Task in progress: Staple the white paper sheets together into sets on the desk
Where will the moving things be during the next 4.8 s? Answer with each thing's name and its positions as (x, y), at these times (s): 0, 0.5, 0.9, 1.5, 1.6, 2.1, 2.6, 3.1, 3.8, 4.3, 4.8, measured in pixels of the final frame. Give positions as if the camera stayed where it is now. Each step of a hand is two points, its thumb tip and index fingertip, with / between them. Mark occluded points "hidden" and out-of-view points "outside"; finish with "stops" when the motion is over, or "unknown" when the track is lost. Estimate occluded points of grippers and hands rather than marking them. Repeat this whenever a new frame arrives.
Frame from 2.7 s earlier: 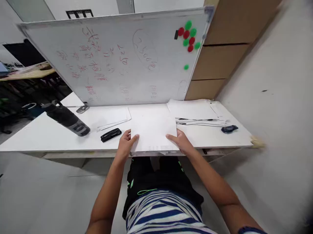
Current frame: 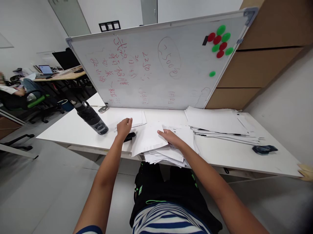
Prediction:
set of white sheets with barcode: (149, 138) (150, 137) (151, 138) (152, 138) (151, 138) (149, 140) (149, 141) (155, 139) (157, 135) stops
left hand: (131, 119)/(132, 123) (136, 123)/(136, 127) (137, 123)/(135, 127) (138, 124)/(136, 127) (138, 124)/(136, 127) (124, 121)/(127, 123) (122, 132)/(125, 137) (122, 132)/(124, 138) (122, 132)/(125, 136) stops
right hand: (157, 131)/(158, 135) (157, 131)/(158, 136) (158, 132)/(158, 136) (158, 132)/(157, 134) (158, 132)/(157, 134) (157, 131)/(156, 134) (160, 134)/(162, 138) (166, 134)/(166, 136) (203, 134)/(204, 133) (189, 134)/(191, 131) (185, 136)/(190, 132)

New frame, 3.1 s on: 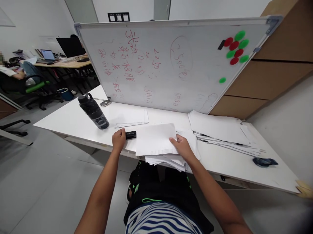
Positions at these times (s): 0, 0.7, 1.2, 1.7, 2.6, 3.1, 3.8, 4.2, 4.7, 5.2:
set of white sheets with barcode: (156, 140) (162, 136) stops
left hand: (123, 130)/(125, 136) (124, 129)/(125, 134) (123, 129)/(125, 133) (123, 129)/(125, 133) (123, 129)/(125, 133) (123, 129)/(125, 133) (139, 122)/(136, 117) (137, 119)/(135, 116) (135, 115)/(133, 116) (138, 119)/(134, 115)
right hand: (169, 137)/(168, 138) (206, 140)/(206, 139) (191, 139)/(193, 136) (188, 140)/(192, 136) (196, 142)/(196, 137) (187, 138)/(187, 133) (196, 138)/(193, 135) (196, 139)/(192, 136) (197, 138)/(193, 136) (166, 136)/(162, 131)

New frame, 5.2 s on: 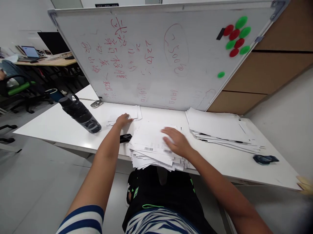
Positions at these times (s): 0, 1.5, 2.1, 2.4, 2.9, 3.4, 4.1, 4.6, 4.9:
set of white paper sheets: (125, 114) (126, 117) (146, 120) (182, 138) (189, 147) (181, 147) (176, 145) (179, 140) (176, 140)
left hand: (133, 119)/(129, 115) (128, 116)/(129, 116) (146, 115)/(146, 117) (177, 142)/(175, 144) (189, 159)/(184, 160) (185, 168)/(187, 168) (146, 139)/(135, 124) (166, 144)/(163, 140) (167, 146)/(164, 141)
right hand: (163, 138)/(158, 132) (141, 141)/(142, 144) (166, 115)/(161, 114) (191, 134)/(181, 135) (204, 160)/(196, 157) (203, 159)/(192, 157) (209, 157)/(199, 149) (192, 147)/(190, 142) (189, 151)/(187, 147)

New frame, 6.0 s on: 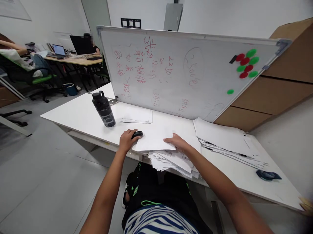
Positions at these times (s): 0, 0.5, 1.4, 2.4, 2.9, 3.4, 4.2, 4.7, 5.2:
set of white paper sheets: (154, 136) (152, 139) (154, 140) (176, 143) stops
left hand: (139, 137)/(137, 131) (138, 129)/(137, 133) (148, 124)/(145, 127) (137, 128)/(134, 128) (146, 122)/(147, 115) (149, 122)/(147, 121) (153, 128)/(149, 120) (152, 127)/(149, 121) unknown
right hand: (163, 140)/(165, 137) (162, 133)/(159, 141) (161, 142)/(161, 142) (195, 144)/(200, 140) (203, 148)/(205, 144) (203, 148)/(207, 143) (203, 148)/(207, 143) stops

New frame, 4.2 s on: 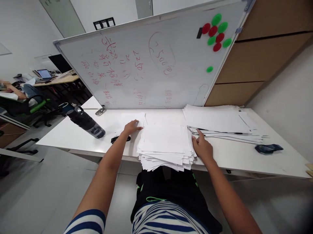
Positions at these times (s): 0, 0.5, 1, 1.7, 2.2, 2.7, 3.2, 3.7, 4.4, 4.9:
set of white paper sheets: (131, 121) (131, 121) (132, 121) (132, 121) (132, 121) (133, 122) (136, 105) (166, 133) (168, 138) (169, 139)
right hand: (194, 137)/(198, 130) (193, 137)/(197, 131) (193, 137)/(196, 131) (195, 136)/(196, 131) (195, 136)/(194, 132) (195, 136)/(194, 132) (196, 137)/(194, 130) (169, 138)/(166, 132) (186, 140)/(184, 136) (185, 140)/(185, 134)

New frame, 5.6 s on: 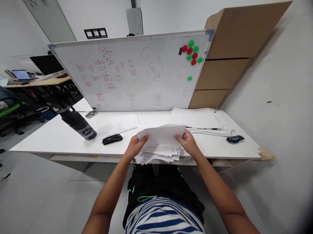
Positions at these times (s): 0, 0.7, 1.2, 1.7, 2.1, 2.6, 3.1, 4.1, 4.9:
set of white paper sheets: (161, 135) (157, 137) (162, 132) (136, 131) (127, 136) (127, 139) (128, 139) stops
left hand: (148, 136)/(149, 134) (143, 136)/(143, 135) (122, 137)/(118, 129) (112, 140)/(108, 137) (113, 141)/(110, 137) (99, 133)/(109, 134) (121, 124)/(121, 126) (125, 126)/(121, 125) (112, 122)/(115, 123)
right hand: (175, 134)/(175, 129) (173, 135)/(172, 134) (175, 134)/(175, 130) (148, 132)/(152, 130) (138, 133)/(139, 131) (136, 130)/(138, 128) (136, 132)/(139, 127) (139, 133)/(137, 128) (137, 133)/(136, 131)

